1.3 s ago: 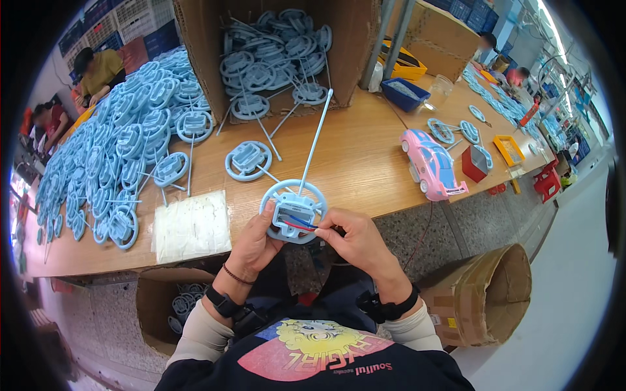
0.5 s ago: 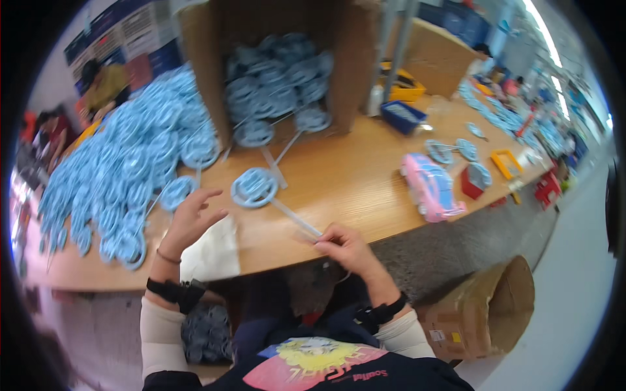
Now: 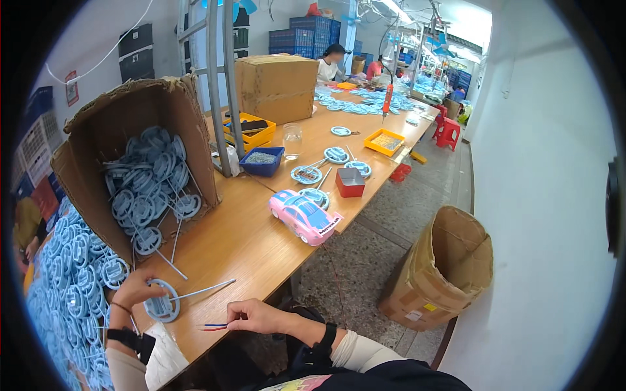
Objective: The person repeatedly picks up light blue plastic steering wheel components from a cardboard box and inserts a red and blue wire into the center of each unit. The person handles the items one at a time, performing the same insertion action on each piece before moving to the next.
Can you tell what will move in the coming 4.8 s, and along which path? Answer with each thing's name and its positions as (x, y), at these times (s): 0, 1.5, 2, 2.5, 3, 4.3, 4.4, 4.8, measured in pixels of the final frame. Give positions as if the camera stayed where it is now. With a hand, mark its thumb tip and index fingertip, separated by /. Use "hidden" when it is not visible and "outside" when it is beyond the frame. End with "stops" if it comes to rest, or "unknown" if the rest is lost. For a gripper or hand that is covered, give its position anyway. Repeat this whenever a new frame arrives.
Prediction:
red and blue wire leads: (215, 326) (212, 328) (208, 326) (206, 327) (209, 326) (231, 293) (230, 294) (224, 301)
light blue toy steering wheel: (160, 300) (198, 322) (192, 319) (187, 322) (189, 320) hidden hidden hidden
left hand: (162, 295)/(156, 281) (179, 323)/(196, 311) (175, 320)/(183, 310) (175, 321)/(185, 313) (177, 322)/(188, 312) (136, 173)/(136, 170) (138, 170)/(138, 168) (141, 168)/(139, 162)
right hand: (231, 328)/(234, 325) (227, 328)/(229, 323) (223, 326)/(227, 321) (221, 324)/(221, 320) (224, 322)/(226, 318) (243, 297)/(241, 295) (241, 297)/(239, 295) (236, 304)/(233, 302)

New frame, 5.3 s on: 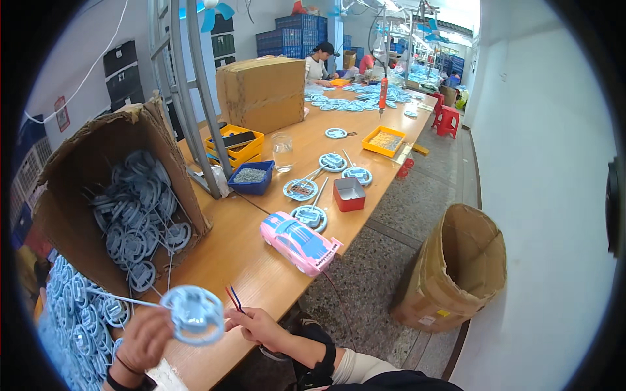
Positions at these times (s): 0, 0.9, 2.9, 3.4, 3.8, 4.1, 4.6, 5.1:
red and blue wire leads: (235, 299) (228, 343) (208, 350) (206, 357) (209, 365) (210, 368) (208, 385) (201, 380)
light blue toy steering wheel: (194, 315) (178, 353) (177, 342) (196, 346) (198, 350) (198, 351) (196, 369) (192, 367)
left hand: (165, 337)/(167, 328) (182, 370)/(167, 351) (162, 348)/(168, 336) (173, 350)/(179, 337) (175, 355)/(180, 343) (175, 359)/(180, 346) (170, 374)/(186, 361) (168, 374)/(181, 364)
right hand: (232, 309)/(231, 324) (227, 356)/(221, 343) (225, 353)/(225, 347) (225, 358)/(225, 352) (225, 364)/(225, 357) (227, 368)/(228, 362) (225, 385)/(226, 378) (219, 381)/(221, 375)

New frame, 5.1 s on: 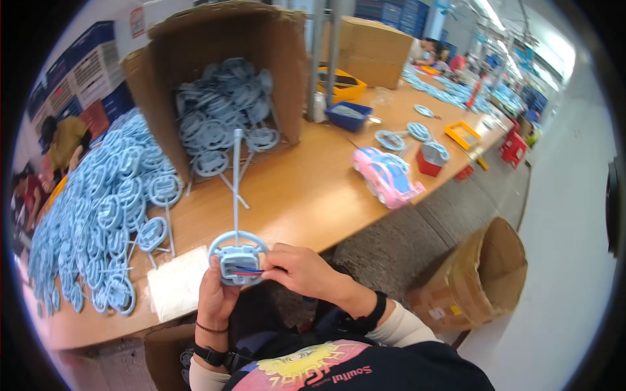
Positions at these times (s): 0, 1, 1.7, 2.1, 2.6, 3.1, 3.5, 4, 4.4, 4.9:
red and blue wire leads: (248, 272) (270, 231) (263, 233) (268, 222) (273, 216) (290, 212) (287, 215) (279, 228) (272, 247) (256, 268)
light blue toy steering wheel: (210, 162) (210, 162) hidden hidden hidden (225, 203) (223, 204) (224, 236) (270, 287) (241, 261)
light blue toy steering wheel: hidden hidden hidden (241, 177) (250, 207) (259, 216) stops
light blue toy steering wheel: hidden hidden hidden hidden hidden (228, 165) (227, 181) stops
left hand: (208, 260)/(228, 252) (208, 126)/(205, 119) (227, 127)/(212, 105) (245, 148)/(226, 118) (258, 173)/(242, 151) (236, 177)/(235, 168) (216, 197)/(202, 188) (210, 244)/(214, 233) (241, 273)/(253, 269) (213, 265)/(220, 254)
right hand: (268, 278)/(273, 272) (280, 242)/(278, 239) (277, 241)/(278, 240) (278, 234)/(277, 232) (280, 228)/(280, 224) (296, 227)/(294, 224) (294, 226)/(294, 223) (276, 247)/(275, 239) (277, 266)/(275, 264) (275, 269)/(280, 263)

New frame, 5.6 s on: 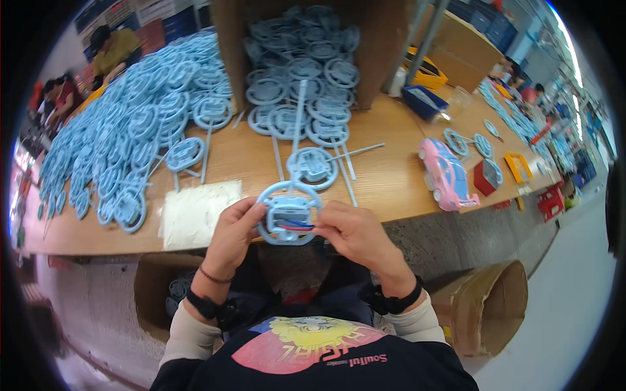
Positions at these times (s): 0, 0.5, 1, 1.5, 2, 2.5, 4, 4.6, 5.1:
red and blue wire leads: (297, 226) (292, 236) (298, 242) (324, 217) (320, 203) (309, 218) (303, 242) (327, 201) (295, 243)
light blue toy steering wheel: (290, 214) (283, 222) (159, 306) hidden hidden hidden hidden hidden hidden
light blue toy steering wheel: (313, 168) (313, 168) (313, 168) (312, 168) (309, 219) (298, 204) hidden hidden hidden
light blue toy steering wheel: (330, 110) (330, 110) (330, 110) (330, 110) (330, 110) (330, 110) (330, 110) (302, 121) (290, 253)
left hand: (260, 205)/(270, 201) (256, 213)/(277, 209) (149, 293)/(151, 277) (308, 180)/(298, 147) (295, 210)/(296, 194) (274, 200)/(281, 192) (275, 126)/(269, 127) (292, 128)/(290, 128) (277, 229)/(287, 226)
right hand: (317, 231)/(322, 226) (311, 242)/(316, 237) (315, 248)/(317, 242) (336, 227)/(339, 227) (334, 217)/(337, 217) (332, 225)/(337, 222) (320, 250)/(323, 246) (336, 215)/(338, 211) (314, 245)/(313, 237)

